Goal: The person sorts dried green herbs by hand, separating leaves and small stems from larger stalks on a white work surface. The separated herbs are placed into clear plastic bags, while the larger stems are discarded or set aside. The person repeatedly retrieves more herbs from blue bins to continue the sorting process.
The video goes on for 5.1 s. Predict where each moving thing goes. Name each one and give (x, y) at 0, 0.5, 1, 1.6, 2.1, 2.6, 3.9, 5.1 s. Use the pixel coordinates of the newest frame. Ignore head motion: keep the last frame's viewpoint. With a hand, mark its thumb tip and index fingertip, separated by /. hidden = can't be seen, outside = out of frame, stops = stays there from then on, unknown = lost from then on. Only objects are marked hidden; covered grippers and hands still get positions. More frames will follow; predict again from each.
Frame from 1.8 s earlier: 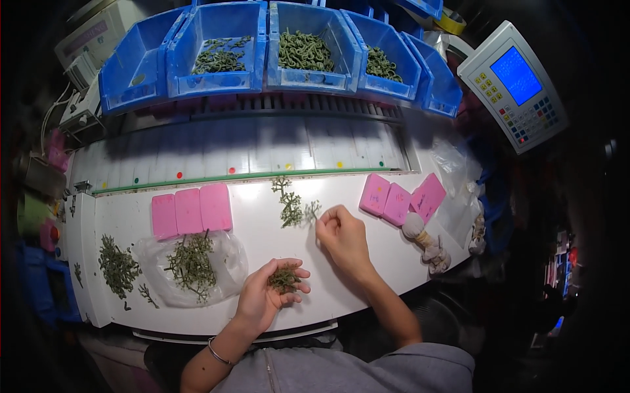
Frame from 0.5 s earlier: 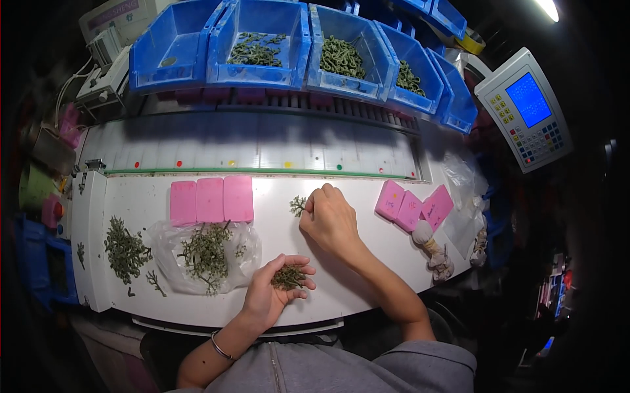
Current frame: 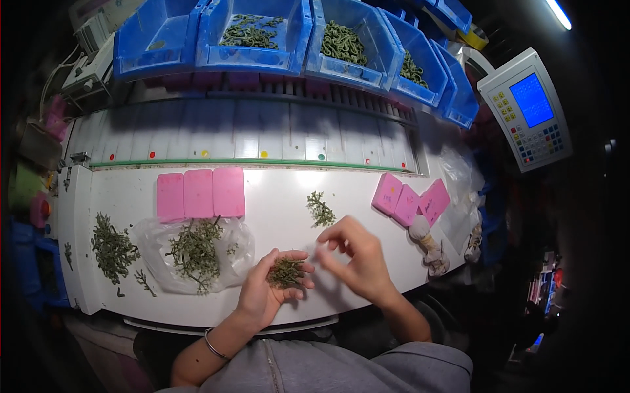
handful of green sprigs: (285, 273) (283, 277) (286, 275) (290, 271) (288, 271) (286, 265) (179, 232) hidden
small cluster of green sprigs: (320, 209) (315, 207) (321, 202) (332, 215) (330, 215) (333, 212) hidden hidden
clear plastic bag of sprigs: (195, 255) (195, 255) (195, 255) (195, 255) (195, 255) (195, 255) (217, 255) (196, 249)
left hand: (272, 250)/(304, 258) (275, 261)/(301, 258) (279, 259)/(302, 259) (281, 253)/(306, 252) (278, 252)/(304, 251) (275, 251)/(301, 249) (156, 216)/(183, 206) (123, 240)/(115, 214)
right hand: (324, 249)/(326, 241) (323, 212)/(328, 208) (331, 205)/(335, 205) (328, 229)/(340, 231) (332, 246)/(337, 243) (330, 217)/(340, 207) (255, 253)/(259, 254) (284, 268)/(273, 264)

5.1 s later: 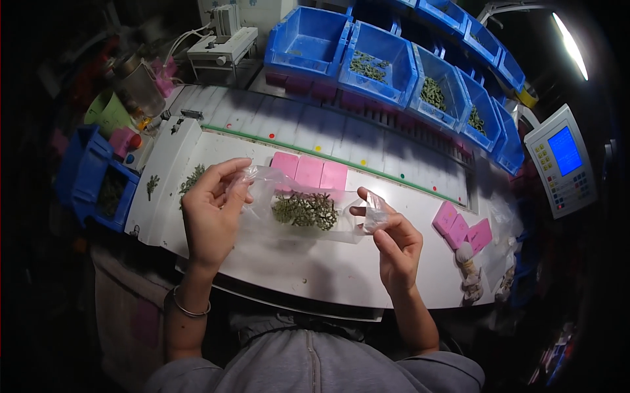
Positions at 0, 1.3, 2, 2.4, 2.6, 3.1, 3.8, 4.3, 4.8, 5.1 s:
clear plastic bag of sprigs: (305, 209) (305, 215) (304, 210) (295, 221) stops
pink rectangular block: (277, 80) (277, 80) (277, 80) (277, 80) (277, 80) (290, 83) (305, 86) (270, 131) (126, 300) (119, 287)
left hand: (246, 181)/(245, 160) (268, 222)/(265, 196) (288, 231)/(290, 195) (269, 130)/(260, 111) (292, 119)/(275, 94) (298, 99)/(300, 76) (311, 98)/(310, 74) (296, 156)/(275, 117) (147, 304)/(118, 286) (133, 292)/(109, 278)
right hand: (376, 233)/(369, 229) (358, 230)/(344, 186) (334, 236)/(331, 202) (399, 219)/(396, 204) (395, 236)/(394, 220) (396, 243)/(391, 230) (397, 240)/(390, 228) (398, 232)/(398, 218) (394, 222)/(397, 213) (401, 225)/(399, 212)

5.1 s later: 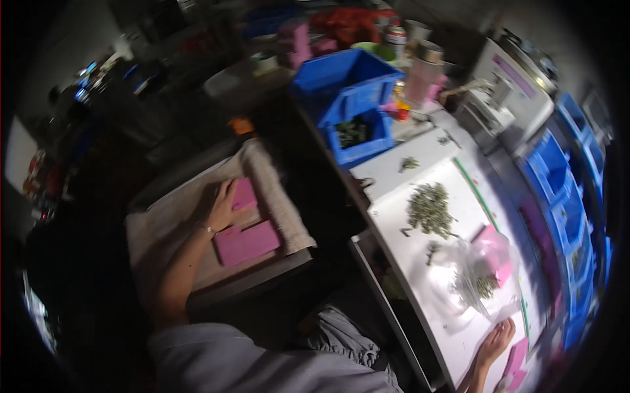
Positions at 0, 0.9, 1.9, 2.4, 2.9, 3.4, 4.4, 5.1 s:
clear plastic bag of sprigs: (468, 280) (468, 280) (478, 181) (470, 187) stops
empty clear plastic bag: hidden hidden hidden hidden hidden outside outside (539, 378)
left hand: (248, 209)/(236, 179) (466, 260)/(486, 212) (465, 144)/(463, 143) (453, 154)/(451, 134) (508, 243)/(525, 238) (501, 358)/(507, 363) outside/(507, 392) (549, 358)/(536, 359)
right hand: (497, 330)/(503, 320) (482, 319)/(519, 306) (506, 196)/(503, 193) (493, 224)/(497, 210) (533, 365)/(535, 362) outside outside (525, 387)/(528, 386)

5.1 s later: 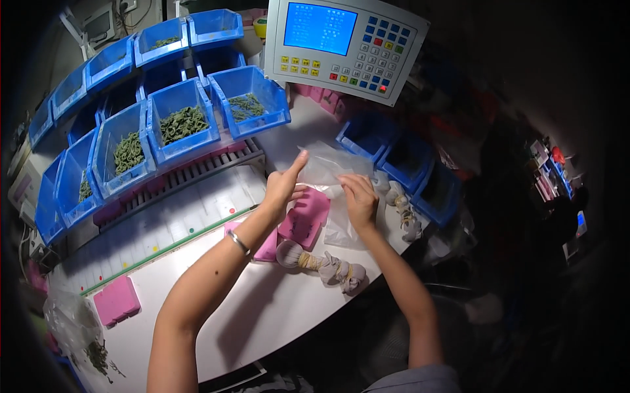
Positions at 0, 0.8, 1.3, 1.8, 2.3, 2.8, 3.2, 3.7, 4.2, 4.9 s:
empty clear plastic bag: (331, 169) (340, 140) (198, 248) (209, 322) (194, 333) (176, 338) (163, 338) (165, 335) (167, 334) (123, 324)
left hand: (302, 154)/(302, 173) (361, 110)/(350, 113) (259, 291)/(261, 285) (159, 306)/(180, 323) (186, 317)/(190, 311) (175, 331)/(188, 322) (164, 324)/(178, 319) (168, 332)/(172, 306) (170, 325)/(169, 303) (165, 339)/(156, 331)
right hand: (344, 184)/(343, 180) (328, 201)/(331, 184) (245, 248)/(238, 235) (237, 295)/(237, 307) (222, 302)/(217, 317) (206, 299)/(209, 317) (202, 307)/(206, 323) (199, 309)/(205, 319) (206, 293)/(204, 293) (169, 334)/(175, 338)

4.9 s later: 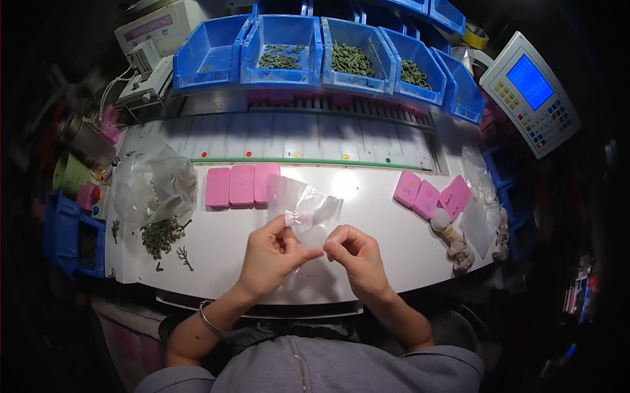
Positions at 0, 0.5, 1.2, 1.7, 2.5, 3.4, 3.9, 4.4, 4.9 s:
empty clear plastic bag: (307, 216) (281, 206) (285, 237) (275, 241) (278, 211) (275, 229) (248, 233) (249, 233) (243, 237)
left hand: (318, 248)/(307, 236) (306, 255)/(294, 237) (242, 209)/(243, 210) (267, 233)/(258, 225) (258, 217)/(262, 206) (237, 242)/(231, 229) (234, 243)/(220, 222) (221, 225)/(216, 210) (236, 249)/(242, 238)
right hand: (327, 244)/(329, 250) (309, 241)/(310, 242) (341, 249)/(343, 243) (296, 234)/(287, 225) (311, 214)/(306, 204) (324, 244)/(296, 198) (286, 232)/(276, 213) (287, 233)/(277, 218) (278, 93)/(279, 90)

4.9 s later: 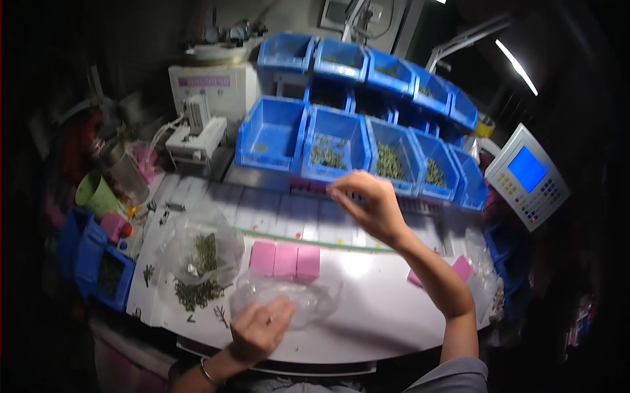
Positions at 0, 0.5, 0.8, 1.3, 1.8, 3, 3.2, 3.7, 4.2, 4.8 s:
blue plastic bin: (341, 60) (340, 55) (342, 37) (331, 129) (394, 283) (403, 274) (415, 264) (388, 273) (362, 107) (343, 46)
pile of branched green sprigs: hidden (328, 62) (332, 43) (329, 136) (382, 285) (372, 292) stops
left hand: (281, 315)/(290, 307) (287, 355)/(291, 348) (285, 352)/(287, 345) (270, 323)/(260, 297) (357, 311)/(356, 290) unknown
right hand: (335, 195)/(336, 193) (335, 70)/(335, 69) (335, 62)/(335, 52) (348, 194)/(349, 180) (424, 299)/(442, 270) (392, 300)/(393, 290) (411, 293)/(416, 286) (430, 271)/(448, 247) (383, 172)/(383, 164) (339, 69)/(340, 54)

